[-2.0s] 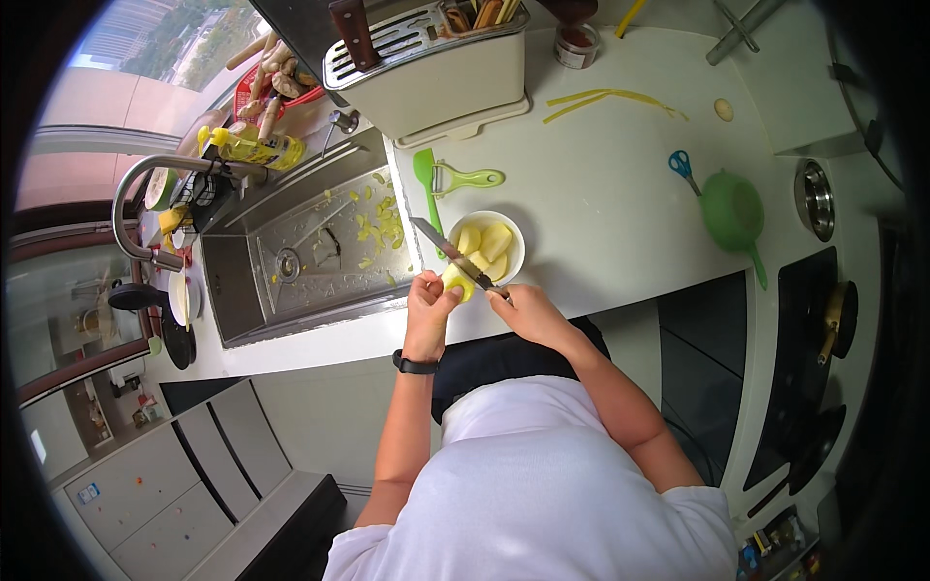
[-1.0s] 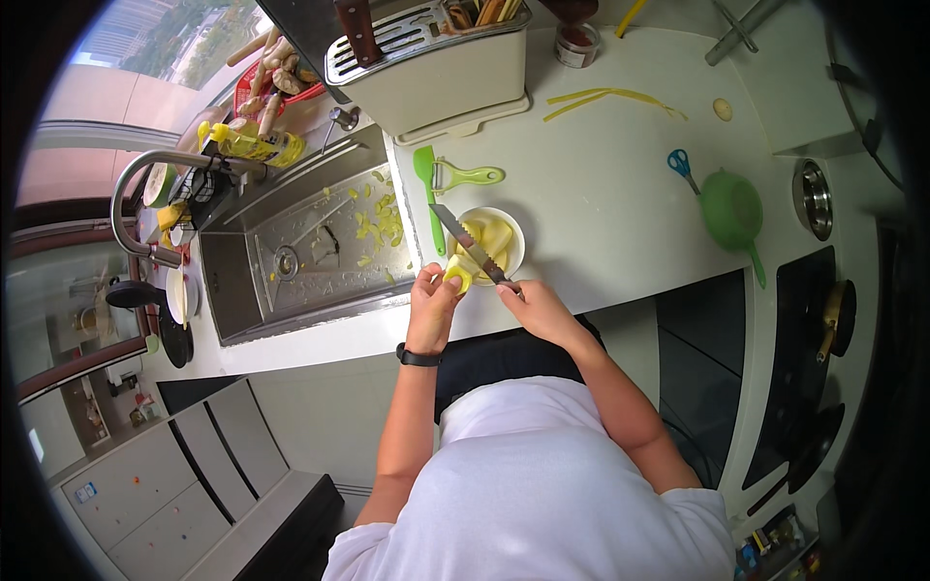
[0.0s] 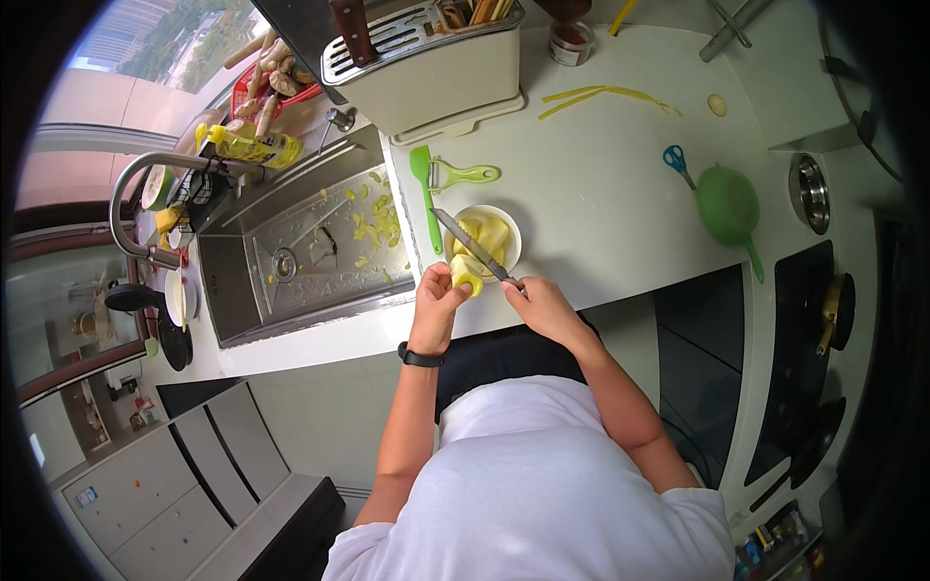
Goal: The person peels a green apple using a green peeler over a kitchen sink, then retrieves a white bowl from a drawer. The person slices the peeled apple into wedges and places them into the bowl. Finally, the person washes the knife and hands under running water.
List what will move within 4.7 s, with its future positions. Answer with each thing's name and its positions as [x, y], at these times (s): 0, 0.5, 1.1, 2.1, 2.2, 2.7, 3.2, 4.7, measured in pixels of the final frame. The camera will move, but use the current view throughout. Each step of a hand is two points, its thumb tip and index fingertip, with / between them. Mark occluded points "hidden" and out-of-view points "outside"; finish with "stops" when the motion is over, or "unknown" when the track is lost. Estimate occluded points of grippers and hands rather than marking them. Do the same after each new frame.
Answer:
serrated steel knife: [477, 250] [473, 250] [486, 238] [473, 255] [471, 253] [471, 288] [456, 301] [463, 279]
peeled apple: [466, 275] [464, 277] [463, 279] [456, 290] [456, 289] [459, 289] [457, 285] [464, 294]
left hand: [467, 287]/[452, 270] [466, 293]/[451, 270] [463, 293]/[449, 268] [458, 300]/[435, 271] [457, 300]/[438, 269] [466, 306]/[436, 269] stops
right hand: [506, 285]/[520, 303] [503, 285]/[518, 302] [511, 276]/[525, 297] [502, 293]/[514, 306] [502, 294]/[515, 306] [500, 302]/[520, 310] [506, 311]/[523, 309] [508, 302]/[525, 305]

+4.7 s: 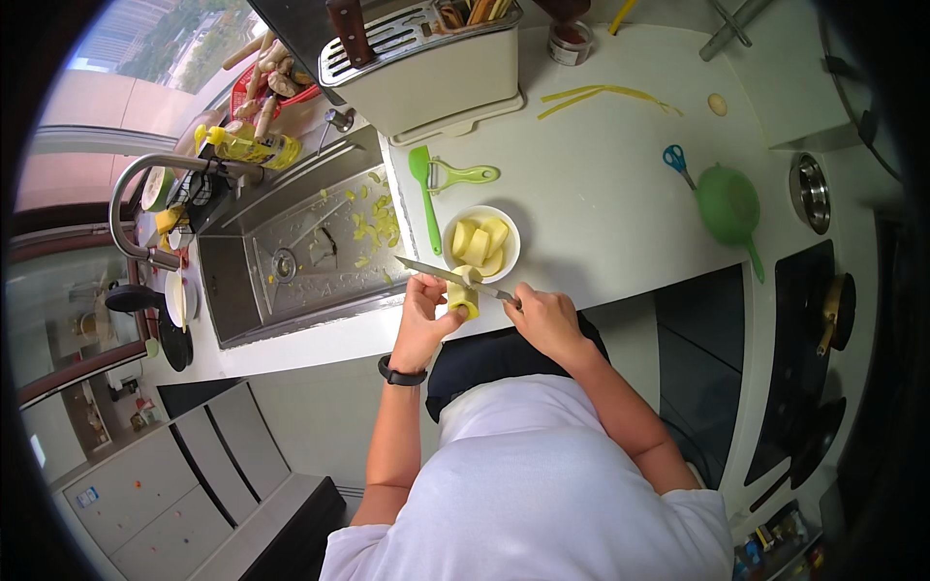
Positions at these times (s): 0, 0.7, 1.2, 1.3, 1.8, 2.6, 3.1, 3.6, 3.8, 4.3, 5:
serrated steel knife: [462, 280] [463, 276] [463, 268] [460, 267] [460, 268] [464, 257] [459, 272] [472, 253] [468, 241] [477, 259] [512, 278]
peeled apple: [462, 295] [462, 295] [465, 289] [463, 290] [463, 286] [450, 288] [456, 291] [454, 290] [444, 290] [441, 289] [450, 256]
left hand: [466, 313]/[438, 282] [466, 311]/[439, 283] [470, 305]/[442, 282] [468, 306]/[439, 281] [467, 302]/[439, 279] [451, 307]/[436, 283] [456, 309]/[441, 283] [456, 310]/[440, 286] [439, 306]/[433, 281] [425, 300]/[440, 273] [434, 257]/[457, 241]
right hand: [507, 303]/[524, 306] [505, 302]/[522, 304] [503, 295]/[518, 297] [502, 296]/[517, 296] [501, 294]/[515, 296] [500, 291]/[517, 299] [499, 302]/[514, 304] [503, 286]/[520, 295] [501, 278]/[517, 287] [519, 284]/[533, 284] [548, 292]/[555, 291]

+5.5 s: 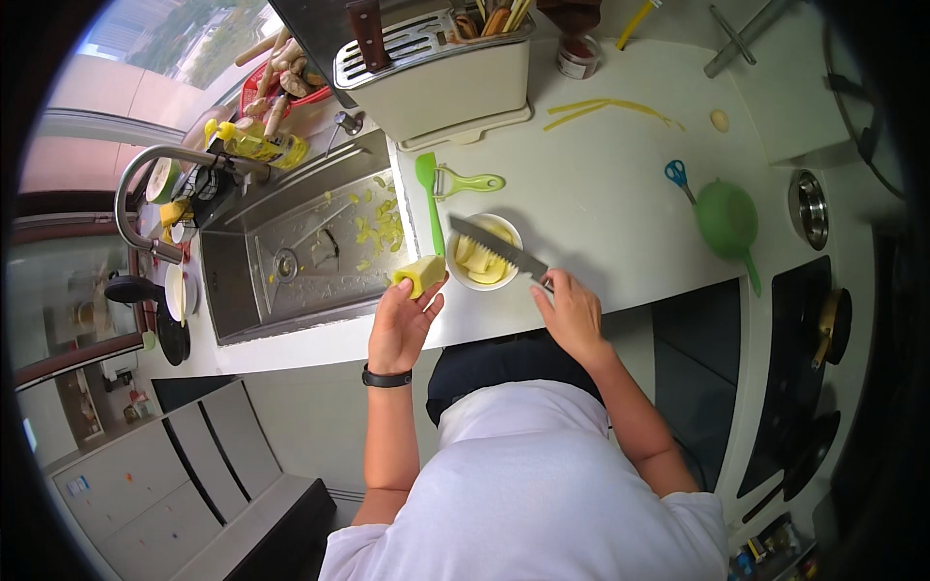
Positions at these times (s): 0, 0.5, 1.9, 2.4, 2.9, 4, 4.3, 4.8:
serrated steel knife: [509, 253] [546, 231] [538, 226] [538, 226] [538, 226] [538, 226] [534, 242] [490, 245]
peeled apple: [420, 276] [436, 293] [515, 281] [576, 216] [561, 160] [580, 160] stops
left hand: [404, 281]/[423, 263] [425, 295]/[436, 285] [513, 291]/[501, 268] [564, 217]/[552, 217] [558, 216]/[555, 215] [510, 300]/[514, 292] [520, 300]/[524, 291] [518, 301]/[526, 290]
right hand: [540, 289]/[553, 281] [557, 268]/[569, 265] [532, 298]/[547, 262] [580, 218]/[582, 210] [561, 157]/[572, 154] [579, 201]/[587, 201] [535, 291]/[552, 288] [538, 300]/[555, 300]

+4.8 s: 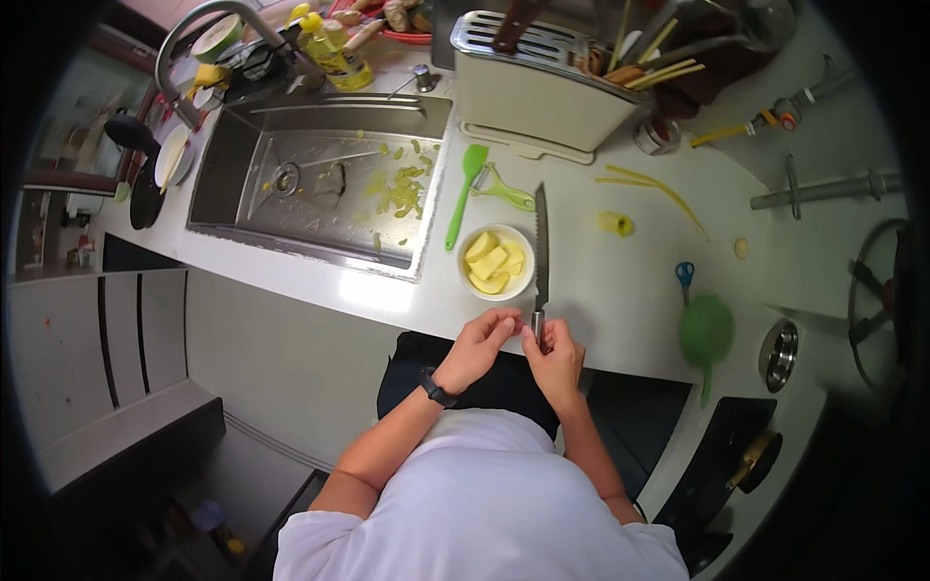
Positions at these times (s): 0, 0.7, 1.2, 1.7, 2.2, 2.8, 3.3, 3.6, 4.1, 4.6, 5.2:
serrated steel knife: [542, 269] [204, 178] [199, 131] [234, 115] [211, 134] [207, 155] [211, 152] [207, 146] [218, 156] [227, 164] [197, 142]
left hand: [509, 321]/[518, 313] [229, 231]/[228, 217] [202, 194]/[199, 185] [219, 168]/[223, 163] [246, 167]/[256, 164] [241, 171]/[248, 168] [234, 180]/[241, 177] [244, 170]/[254, 167] [255, 166]/[265, 168] [254, 173]/[266, 177] [227, 179]/[232, 166]
right hand: [525, 328]/[540, 334] [302, 228]/[313, 226] [289, 138]/[287, 123] [311, 124]/[311, 108] [281, 148]/[279, 136] [265, 176]/[273, 178] [266, 164]/[266, 184] [257, 156]/[257, 174] [260, 165]/[270, 155] [290, 103]/[291, 99] [226, 187]/[225, 169]

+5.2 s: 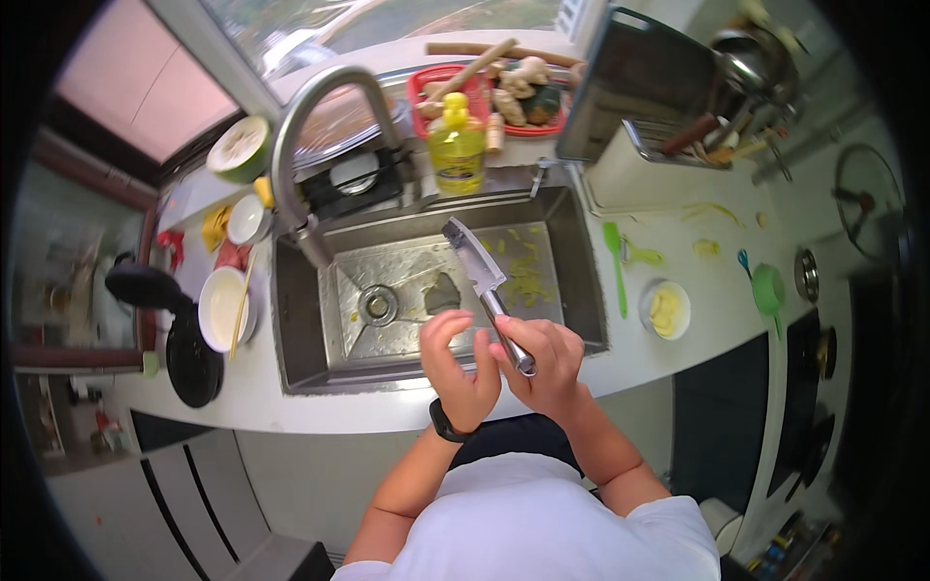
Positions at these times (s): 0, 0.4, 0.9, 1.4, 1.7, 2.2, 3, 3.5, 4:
serrated steel knife: [487, 288] [590, 286] [765, 134] [727, 120] [690, 112] [668, 123] stops
left hand: [485, 325]/[479, 309] [570, 311]/[572, 267] [642, 213]/[632, 166] [594, 235]/[580, 195] [561, 245]/[548, 210] [543, 257]/[538, 228] [459, 352]/[420, 329] [358, 399]/[328, 376] [389, 404]/[368, 368]
right hand: [493, 335]/[502, 315] [581, 284]/[590, 273] [770, 125]/[765, 131] [736, 93]/[741, 115] [686, 96]/[695, 109] [652, 130]/[679, 113] [478, 350]/[472, 329] [370, 381]/[366, 366] [447, 416]/[452, 404]

